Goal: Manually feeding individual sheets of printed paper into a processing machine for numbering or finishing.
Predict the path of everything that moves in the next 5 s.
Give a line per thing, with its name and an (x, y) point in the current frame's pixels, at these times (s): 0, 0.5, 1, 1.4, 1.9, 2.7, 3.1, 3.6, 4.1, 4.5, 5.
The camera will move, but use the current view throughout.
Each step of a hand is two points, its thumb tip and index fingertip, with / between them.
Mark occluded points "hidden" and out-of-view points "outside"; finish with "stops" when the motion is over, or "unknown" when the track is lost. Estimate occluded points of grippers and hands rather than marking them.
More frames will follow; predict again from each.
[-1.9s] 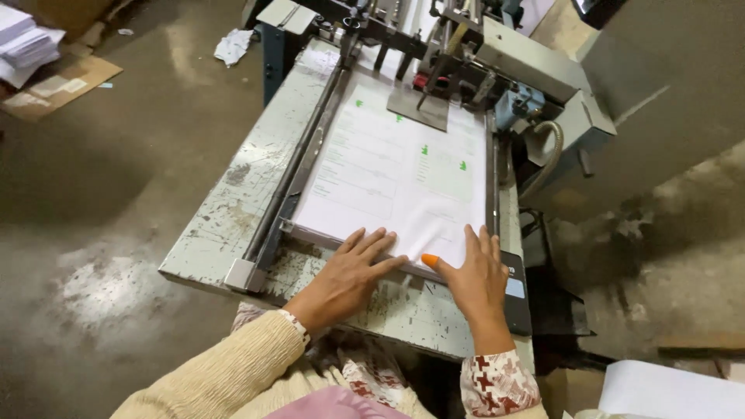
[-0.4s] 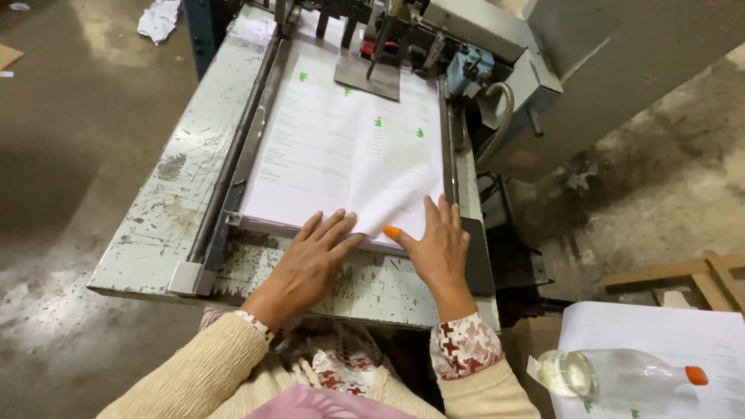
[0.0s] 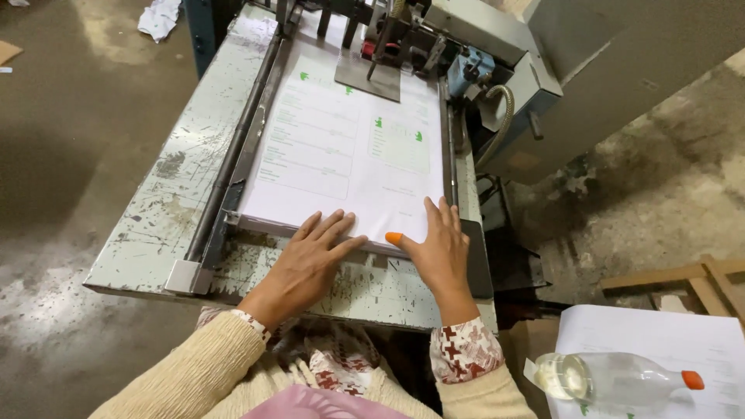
left hand: (330, 258)/(366, 238) (333, 260)/(363, 240) (334, 264)/(359, 242) (321, 260)/(351, 239) (339, 264)/(358, 229) stops
right hand: (386, 231)/(428, 200) (382, 231)/(427, 200) (387, 232)/(428, 204) (357, 262)/(369, 227) stops

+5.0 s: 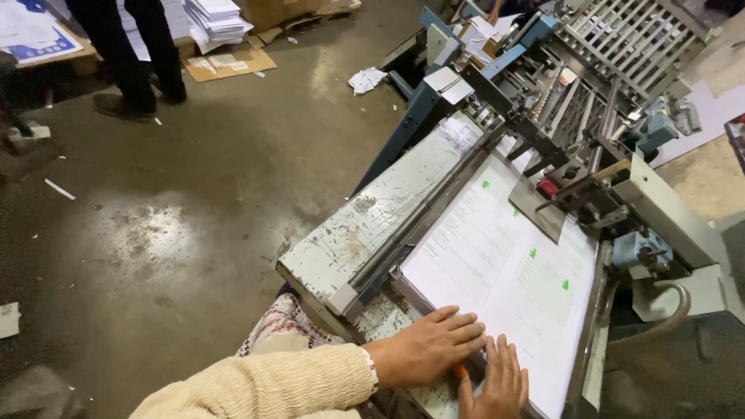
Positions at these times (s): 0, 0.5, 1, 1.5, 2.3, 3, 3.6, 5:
left hand: (454, 358)/(490, 338) (453, 357)/(490, 338) (456, 356)/(490, 338) (452, 356)/(490, 338) (454, 358)/(488, 337) (456, 355)/(489, 338) (460, 358)/(490, 339) (441, 349)/(481, 330)

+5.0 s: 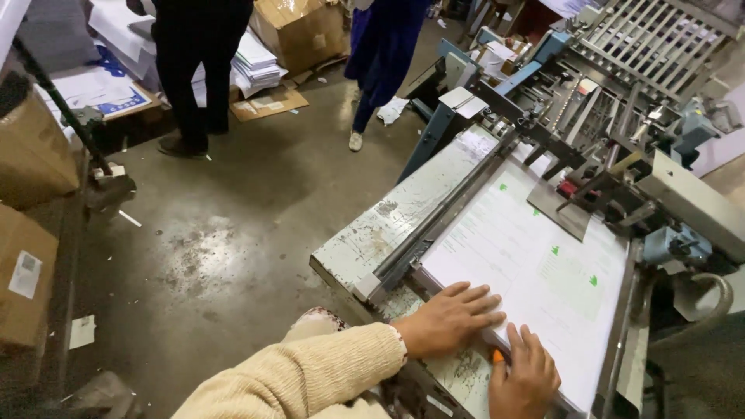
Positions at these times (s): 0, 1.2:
left hand: (470, 334)/(507, 315) (500, 357)/(516, 322)
right hand: (499, 361)/(510, 326) (490, 349)/(516, 323)

